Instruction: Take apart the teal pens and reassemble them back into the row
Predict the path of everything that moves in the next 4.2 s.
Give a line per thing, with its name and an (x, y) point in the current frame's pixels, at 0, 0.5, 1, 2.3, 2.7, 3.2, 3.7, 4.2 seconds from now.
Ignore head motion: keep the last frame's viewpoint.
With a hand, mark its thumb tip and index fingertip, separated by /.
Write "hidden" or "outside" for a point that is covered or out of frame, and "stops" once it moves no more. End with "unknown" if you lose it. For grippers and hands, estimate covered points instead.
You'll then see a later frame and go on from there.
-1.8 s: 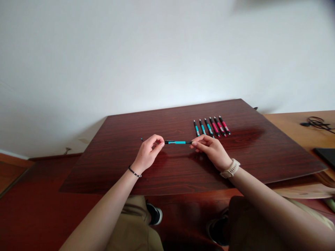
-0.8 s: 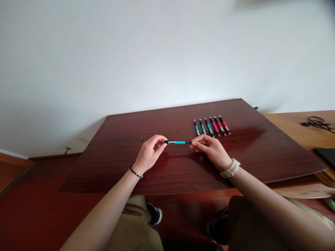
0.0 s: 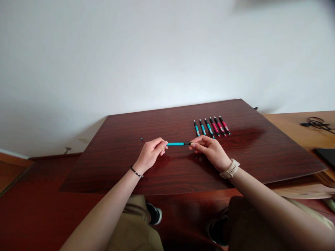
teal pen barrel: (174, 144) (174, 143) (163, 138) (157, 142) (152, 143) (154, 141) (149, 140) (148, 141)
thin white ink refill: hidden hidden (178, 140) (184, 141) (184, 140) (184, 140) (183, 141) (185, 139)
left hand: (167, 143)/(165, 150) (169, 147)/(168, 140) (155, 134)/(154, 143) (152, 144)/(152, 142) (149, 148)/(148, 147) (152, 147)/(148, 147) (149, 145)/(145, 148) (150, 147)/(145, 149)

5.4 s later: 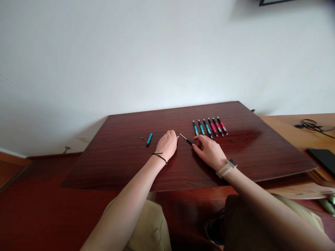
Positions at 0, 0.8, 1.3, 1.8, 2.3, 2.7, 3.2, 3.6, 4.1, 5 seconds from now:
small white click mechanism piece: hidden (175, 141) (159, 133) (159, 134) (159, 136) (158, 137) stops
small white click mechanism piece: hidden (177, 140) (169, 132) (167, 133) (165, 134) (163, 134) (163, 135) stops
left hand: (177, 137)/(175, 138) (174, 144)/(176, 141) (159, 134)/(159, 135) (157, 136)/(157, 137) (156, 136)/(158, 135) (156, 134)/(158, 134) (159, 134)/(159, 135) (156, 132)/(158, 132) (159, 137)/(158, 137) (159, 137)/(158, 138)
right hand: (195, 145)/(194, 142) (180, 141)/(179, 140) (172, 132)/(170, 132) (167, 136)/(165, 137) (167, 135)/(165, 135) (165, 134)/(163, 134) (164, 135)/(163, 134) (166, 136)/(164, 136) stops

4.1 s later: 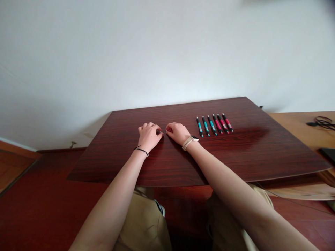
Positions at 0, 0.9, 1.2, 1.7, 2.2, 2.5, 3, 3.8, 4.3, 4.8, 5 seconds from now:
black pen grip section: hidden hidden hidden hidden (192, 138) (193, 140) (202, 141) hidden hidden hidden hidden
thin white ink refill: hidden hidden hidden (187, 134) (188, 135) (186, 140) (182, 139) (178, 137) (179, 135) (174, 135) (174, 135)
left hand: (162, 133)/(160, 133) (161, 133)/(160, 134) (162, 133)/(161, 131) (154, 125)/(157, 125) (166, 132)/(168, 134) (177, 140)/(178, 136) (173, 139)/(172, 142) (168, 139)/(169, 142) (168, 137)/(168, 140) (170, 140)/(167, 144) (172, 139)/(171, 141)
right hand: (168, 132)/(167, 132) (169, 133)/(168, 132) (170, 133)/(167, 131) (191, 127)/(189, 125) (193, 139)/(195, 139) (194, 141)/(194, 141) (204, 143)/(202, 142) (202, 133)/(194, 134) (191, 134)/(190, 135) stops

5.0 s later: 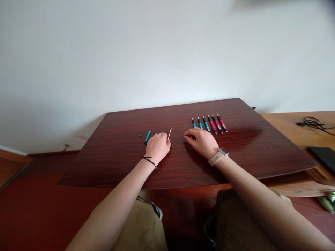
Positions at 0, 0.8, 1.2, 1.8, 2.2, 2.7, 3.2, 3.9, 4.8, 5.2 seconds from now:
small metal pen spring: hidden hidden hidden hidden hidden (181, 141) (178, 139) (178, 132) stops
left hand: (168, 140)/(166, 142) (169, 138)/(167, 140) (169, 141)/(167, 143) (168, 139)/(167, 142) (176, 143)/(178, 141) (178, 142)/(178, 145) (177, 140)/(176, 144) (185, 147)/(181, 151) (184, 147)/(180, 152) (175, 140)/(176, 133)
right hand: (187, 136)/(185, 138) (186, 138)/(185, 139) (186, 138)/(184, 139) (185, 138)/(184, 139) (179, 142)/(178, 144) (181, 142)/(180, 147) (179, 139)/(179, 140) (179, 132)/(179, 132) (182, 132)/(181, 131) (183, 134)/(183, 127)

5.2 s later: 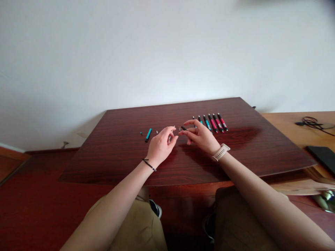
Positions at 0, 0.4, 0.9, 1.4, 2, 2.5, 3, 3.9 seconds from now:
black pen grip section: (184, 128) (181, 141) (180, 140) (177, 140) (175, 141) (144, 123) (126, 125) (131, 132)
small metal pen tip cone: hidden hidden hidden (183, 141) (180, 140) (184, 137) (188, 125) (184, 128)
left hand: (176, 138)/(177, 131) (177, 143)/(178, 142) (175, 140)/(174, 143) (172, 135)/(168, 147) (178, 140)/(176, 144) (144, 123)/(144, 127) (130, 127)/(127, 127) (135, 135)/(134, 132)
right hand: (184, 132)/(184, 125) (185, 143)/(185, 142) (186, 141)/(187, 141) (183, 142)/(185, 142) (181, 142)/(183, 142) (185, 139)/(186, 138) (192, 127)/(189, 127) (186, 129)/(184, 127)

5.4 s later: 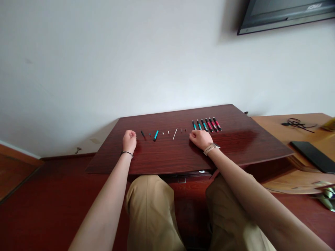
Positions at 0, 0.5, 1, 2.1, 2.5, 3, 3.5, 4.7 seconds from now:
left hand: (135, 139)/(136, 134) (135, 141)/(136, 141) (135, 141)/(137, 141) (134, 140)/(136, 140) (135, 141)/(136, 141) (135, 141)/(136, 141) (134, 141)/(135, 142) (133, 143)/(134, 145)
right hand: (191, 135)/(194, 140) (191, 137)/(193, 141) (191, 137)/(192, 140) (191, 135)/(193, 140) (191, 136)/(193, 141) (190, 137)/(193, 142) (188, 136)/(190, 133) (185, 132)/(185, 125)

